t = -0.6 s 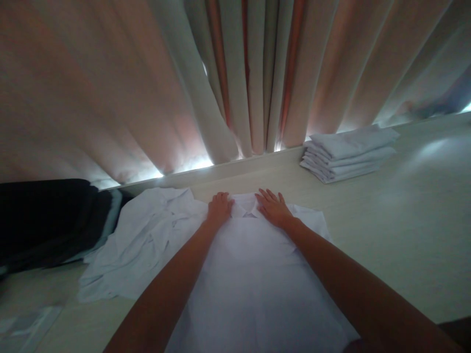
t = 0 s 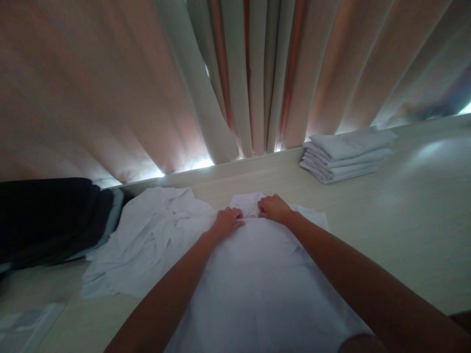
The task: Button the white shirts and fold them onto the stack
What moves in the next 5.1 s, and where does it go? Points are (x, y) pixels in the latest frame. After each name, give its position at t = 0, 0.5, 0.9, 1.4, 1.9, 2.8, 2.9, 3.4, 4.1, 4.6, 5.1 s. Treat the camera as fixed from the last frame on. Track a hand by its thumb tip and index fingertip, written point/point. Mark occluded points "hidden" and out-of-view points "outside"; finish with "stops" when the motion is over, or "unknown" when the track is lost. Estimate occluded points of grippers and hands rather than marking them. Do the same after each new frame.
white collared shirt: (256, 277) (258, 274) (258, 276) (257, 274) (255, 275) (254, 280) (254, 279) (254, 278) (253, 268) (248, 256) (242, 259)
left hand: (244, 223)/(241, 220) (245, 224)/(241, 220) (243, 223)/(242, 218) (241, 222)/(239, 217) (225, 217)/(222, 214) unknown
right hand: (260, 215)/(263, 214) (268, 222)/(269, 219) (271, 221)/(267, 223) (271, 217)/(269, 217) (278, 218)/(275, 213) (296, 259)/(286, 238) (294, 249)/(286, 229) (287, 243)/(287, 221) (277, 219)/(275, 202) unknown

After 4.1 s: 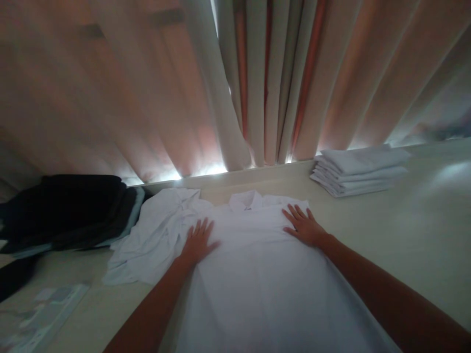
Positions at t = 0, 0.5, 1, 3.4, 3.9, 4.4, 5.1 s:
white collared shirt: (259, 275) (254, 263) (249, 263) outside outside outside (264, 268)
left hand: (218, 242)/(213, 223) (216, 221)/(210, 207) (232, 245)/(232, 228) unknown

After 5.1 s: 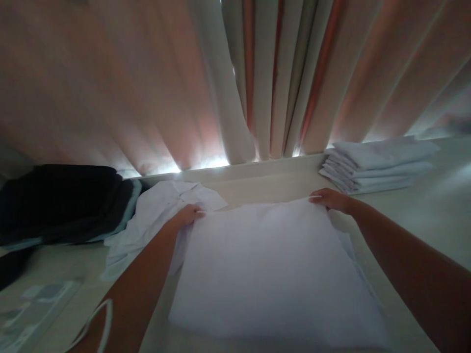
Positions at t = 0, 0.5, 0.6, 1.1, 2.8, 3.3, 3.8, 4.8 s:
white collared shirt: (269, 270) (275, 258) (273, 256) (271, 270) outside (343, 329) (334, 307) (264, 316)
left hand: (205, 211)/(201, 213) (210, 205)/(207, 207) (206, 212)/(204, 213) (205, 270)/(202, 272) unknown

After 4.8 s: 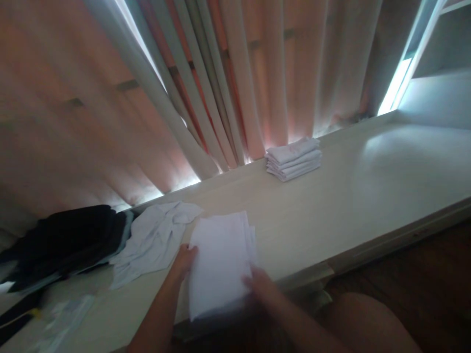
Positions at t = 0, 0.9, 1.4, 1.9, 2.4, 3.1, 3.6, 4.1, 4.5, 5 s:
white collared shirt: (222, 265) (227, 265) (228, 257) (239, 259) (236, 259) (237, 259) (232, 258) (233, 258) (231, 262) (237, 265)
right hand: (245, 278)/(244, 271) (238, 281)/(236, 281) (241, 275)/(238, 274) (263, 281)/(266, 286) (245, 274)/(243, 253) (208, 240)/(203, 232) (200, 232)/(197, 226) (203, 232)/(199, 226) (234, 241)/(223, 232) (278, 281)/(254, 263)

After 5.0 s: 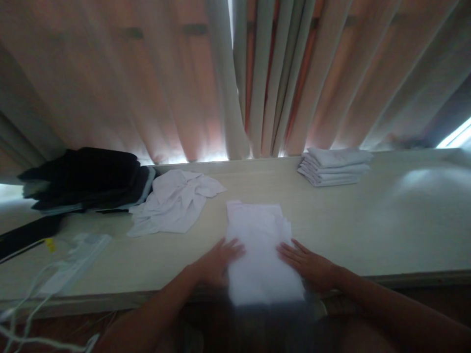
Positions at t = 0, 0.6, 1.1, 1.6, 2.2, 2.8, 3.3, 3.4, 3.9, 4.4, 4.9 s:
white collared shirt: (261, 253) (259, 263) (254, 240) (251, 235) (249, 233) (251, 231) (245, 227) (246, 228) (247, 232) stops
left hand: (231, 283)/(246, 254) (230, 282)/(238, 265) (228, 253)/(229, 257) (227, 225)/(226, 239) (225, 217)/(222, 228) (236, 224)/(238, 212) (236, 231)/(230, 216) (236, 231)/(231, 216) (240, 238)/(234, 221) stops
right hand: (301, 282)/(281, 257) (289, 287)/(273, 275) (276, 247)/(273, 243) (268, 224)/(263, 228) (264, 217)/(269, 230) (267, 227)/(264, 215) (254, 228)/(256, 215) (254, 227)/(255, 216) (249, 227)/(252, 213) unknown

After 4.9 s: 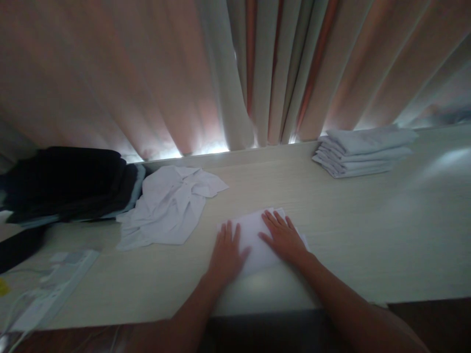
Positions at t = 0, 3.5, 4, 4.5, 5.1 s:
white collared shirt: (255, 240) (365, 139) (372, 139) (359, 137) (359, 137)
right hand: (261, 234)/(264, 216) (381, 131)/(387, 137) (333, 137)/(339, 136) (274, 187)/(267, 179) (165, 234)/(155, 216)

